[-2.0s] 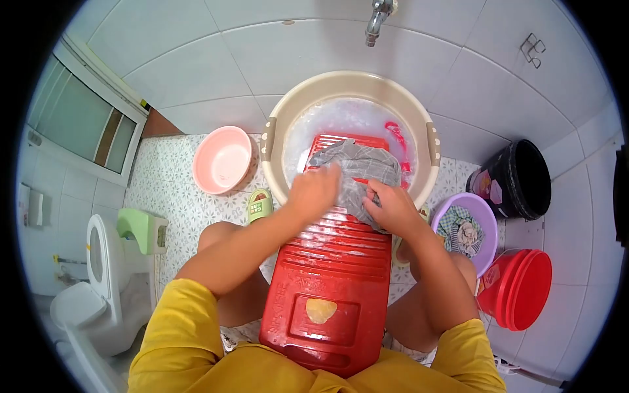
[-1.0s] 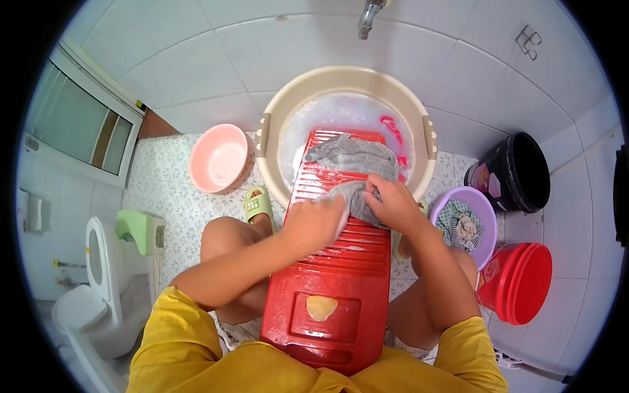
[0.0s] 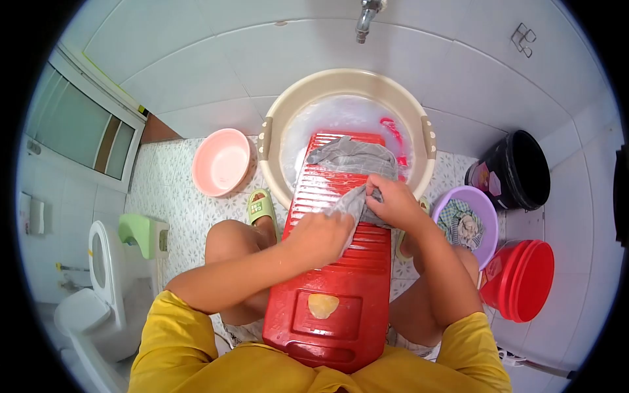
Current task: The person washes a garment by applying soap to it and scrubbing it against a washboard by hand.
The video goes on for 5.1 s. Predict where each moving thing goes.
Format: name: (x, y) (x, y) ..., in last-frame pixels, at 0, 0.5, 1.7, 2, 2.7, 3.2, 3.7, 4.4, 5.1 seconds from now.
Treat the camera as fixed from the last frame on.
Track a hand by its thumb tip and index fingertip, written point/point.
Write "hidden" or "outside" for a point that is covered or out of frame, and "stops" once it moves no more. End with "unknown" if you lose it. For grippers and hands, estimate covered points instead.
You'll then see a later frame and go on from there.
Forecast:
grey wet garment: (358, 167) (362, 166) (345, 172) (339, 176) (336, 171) (339, 168) stops
left hand: (347, 229)/(339, 224) (344, 217)/(339, 209) (315, 164)/(322, 173) (309, 165)/(302, 172) (317, 184)/(312, 172) (317, 187)/(315, 177) (319, 188)/(319, 176) (315, 182)/(311, 170) (311, 182)/(311, 169)
right hand: (369, 197)/(373, 192) (371, 197)/(373, 192) (352, 207)/(360, 193) (366, 189)/(371, 189) (336, 201)/(346, 204) (339, 189)/(348, 193) (336, 209)/(345, 210) (335, 166)/(342, 170) (331, 210)/(341, 210)

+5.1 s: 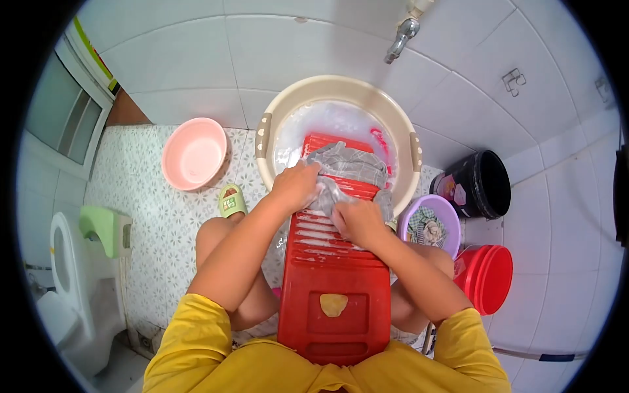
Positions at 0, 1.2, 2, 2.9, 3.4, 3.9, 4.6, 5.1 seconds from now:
grey wet garment: (346, 173) (361, 177) (363, 177) (363, 179) (366, 177) (372, 188) (348, 183) (350, 181)
left hand: (316, 186)/(315, 172) (345, 231)/(338, 227) (349, 213)/(342, 200) (351, 229)/(341, 223) (369, 164)/(358, 180) (339, 188)/(330, 193) (327, 183)/(334, 171) (333, 179)/(322, 187)
right hand: (337, 214)/(344, 214) (369, 217)/(377, 206) (370, 201)/(373, 193) (377, 193)/(377, 189) (374, 203)/(382, 179) (409, 186)/(401, 196) (340, 219)/(350, 222) (360, 208)/(371, 211)

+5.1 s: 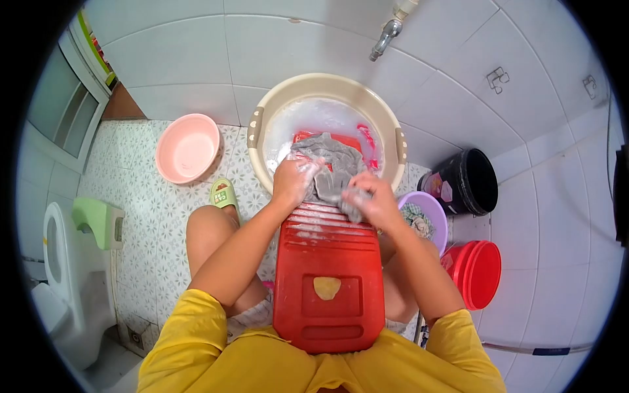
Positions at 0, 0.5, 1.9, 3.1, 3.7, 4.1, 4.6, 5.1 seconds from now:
left hand: (320, 166)/(310, 175) (315, 165)/(315, 158) (312, 160)/(300, 163) (312, 166)/(302, 160) (311, 164)/(311, 166) (306, 175)/(296, 175) (305, 173)/(300, 174) (308, 178)/(302, 171)
right hand: (346, 192)/(356, 196) (328, 189)/(335, 191) (339, 175)/(346, 171) (326, 196)/(332, 189) (343, 180)/(344, 180) (326, 161)/(335, 159) (328, 157)/(333, 150) (330, 152)/(335, 143)

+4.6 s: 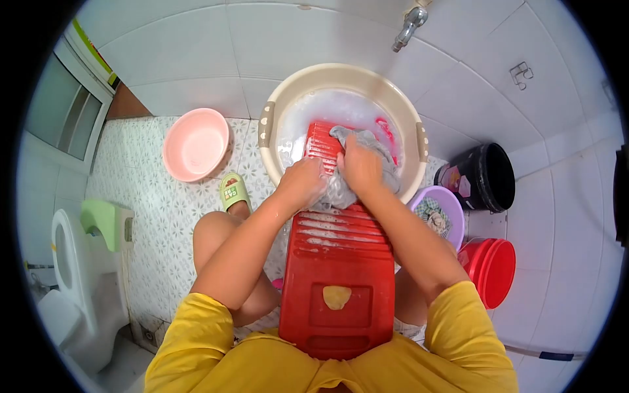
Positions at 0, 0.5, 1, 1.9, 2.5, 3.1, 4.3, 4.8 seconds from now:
grey wet garment: (352, 173) (348, 172) (348, 170) (351, 173) (377, 162) (381, 165) (371, 161) (372, 161)
left hand: (321, 175)/(316, 175) (325, 181)/(318, 172) (328, 177)/(319, 174) (322, 187)/(311, 188) (355, 201)/(346, 198) (360, 209)/(350, 208) (351, 154)/(341, 154) (349, 163)/(339, 163)
right hand: (346, 155)/(351, 148) (347, 150)/(353, 141) (348, 156)/(353, 146) (351, 164)/(360, 169) (361, 169)/(365, 164) stops

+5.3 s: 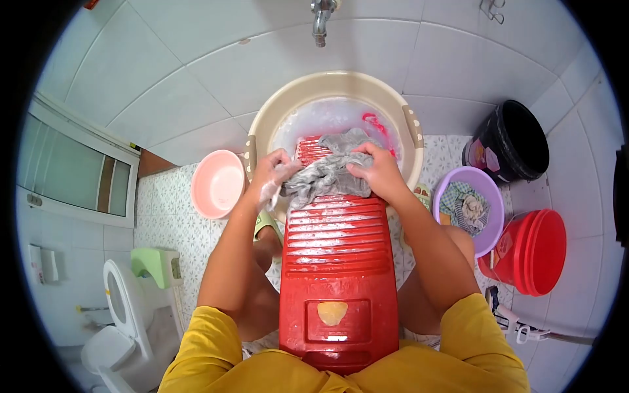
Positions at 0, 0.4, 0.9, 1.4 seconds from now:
grey wet garment: (334, 170) (354, 166) (340, 167) (328, 184)
left hand: (297, 164)/(289, 169) (358, 198)/(356, 151) (312, 164)/(332, 141) (280, 196)/(300, 171)
right hand: (347, 167)/(356, 152) (361, 146)/(356, 145) (369, 174)/(365, 151) (376, 175)/(377, 157)

